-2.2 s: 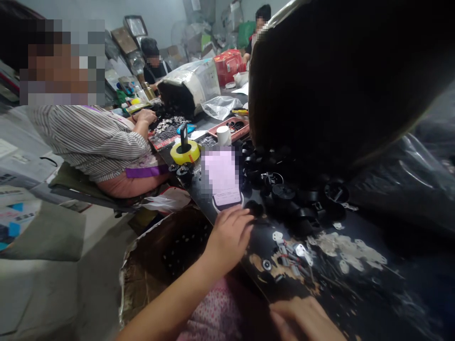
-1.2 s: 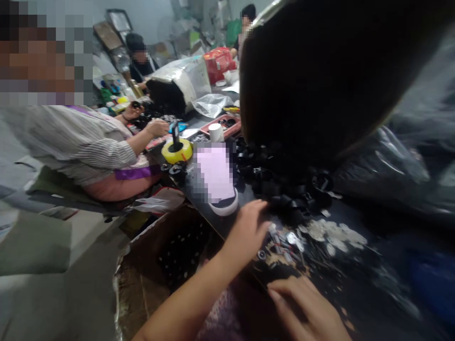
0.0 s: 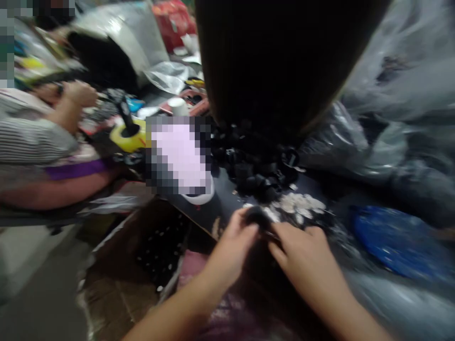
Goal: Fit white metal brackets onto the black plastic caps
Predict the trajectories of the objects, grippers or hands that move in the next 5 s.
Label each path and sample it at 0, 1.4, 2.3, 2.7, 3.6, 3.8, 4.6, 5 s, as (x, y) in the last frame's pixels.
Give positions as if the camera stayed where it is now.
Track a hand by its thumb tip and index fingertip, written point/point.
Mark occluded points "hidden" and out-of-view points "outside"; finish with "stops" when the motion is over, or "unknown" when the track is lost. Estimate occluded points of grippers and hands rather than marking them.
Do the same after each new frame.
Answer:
round black plastic cap: (257, 220) (264, 236) (263, 241) (265, 242) (281, 243) (285, 237) (298, 247) (324, 255)
small metal pin: hidden hidden hidden hidden (334, 255) (427, 259) (405, 255) (356, 258)
left hand: (257, 224)/(253, 208) (262, 233)/(263, 219) (260, 237)/(262, 223) (263, 239)/(265, 224) (288, 242)/(277, 227) (290, 236)/(279, 224) (307, 244)/(293, 233) (326, 256)/(331, 250)
right hand: (271, 236)/(268, 235) (292, 240)/(295, 240) unknown

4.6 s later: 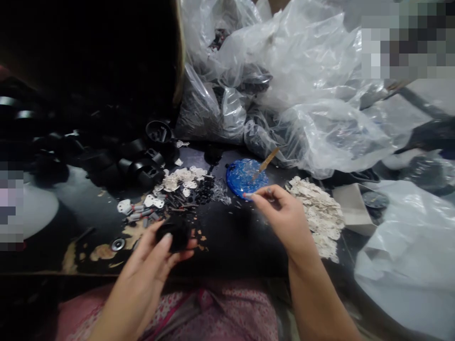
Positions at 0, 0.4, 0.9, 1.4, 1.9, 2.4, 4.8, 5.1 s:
round black plastic cap: (173, 234) (193, 229) (191, 254) (167, 266) (140, 245) (146, 239) (146, 249) (147, 256)
small metal pin: (247, 196) (210, 220) (207, 243) hidden hidden hidden hidden hidden
left hand: (175, 228)/(173, 219) (194, 229)/(198, 221) (189, 247)/(194, 234) (163, 260)/(170, 246) (139, 241)/(147, 229) (142, 239)/(147, 225) (132, 239)/(144, 224) (140, 247)/(152, 235)
right hand: (253, 195)/(254, 201) (215, 222)/(218, 225) (208, 254)/(206, 245) (183, 249)/(186, 252) (190, 219)/(192, 221) (174, 239)/(170, 237) unknown

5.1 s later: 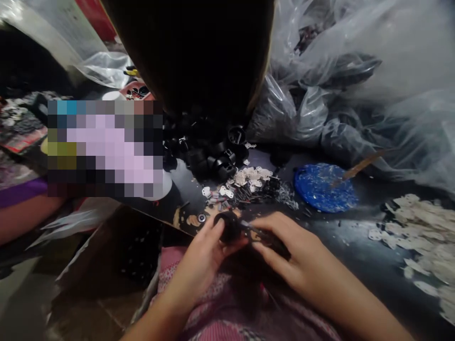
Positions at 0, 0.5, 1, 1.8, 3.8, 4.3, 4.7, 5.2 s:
round black plastic cap: (227, 226) (232, 227) (224, 221) (244, 227) (216, 200) (221, 205) (214, 206) (230, 210)
small white metal bracket: hidden hidden (295, 213) (267, 227) hidden hidden hidden (237, 215)
left hand: (224, 218)/(230, 212) (227, 220)/(231, 213) (224, 228)/(222, 215) (243, 223)/(243, 213) (209, 201)/(216, 192) (212, 207)/(222, 198) (209, 206)/(218, 200) (223, 214)/(223, 206)
right hand: (257, 243)/(244, 228) (253, 239)/(240, 233) (298, 226)/(292, 224) (264, 229)/(262, 231) unknown

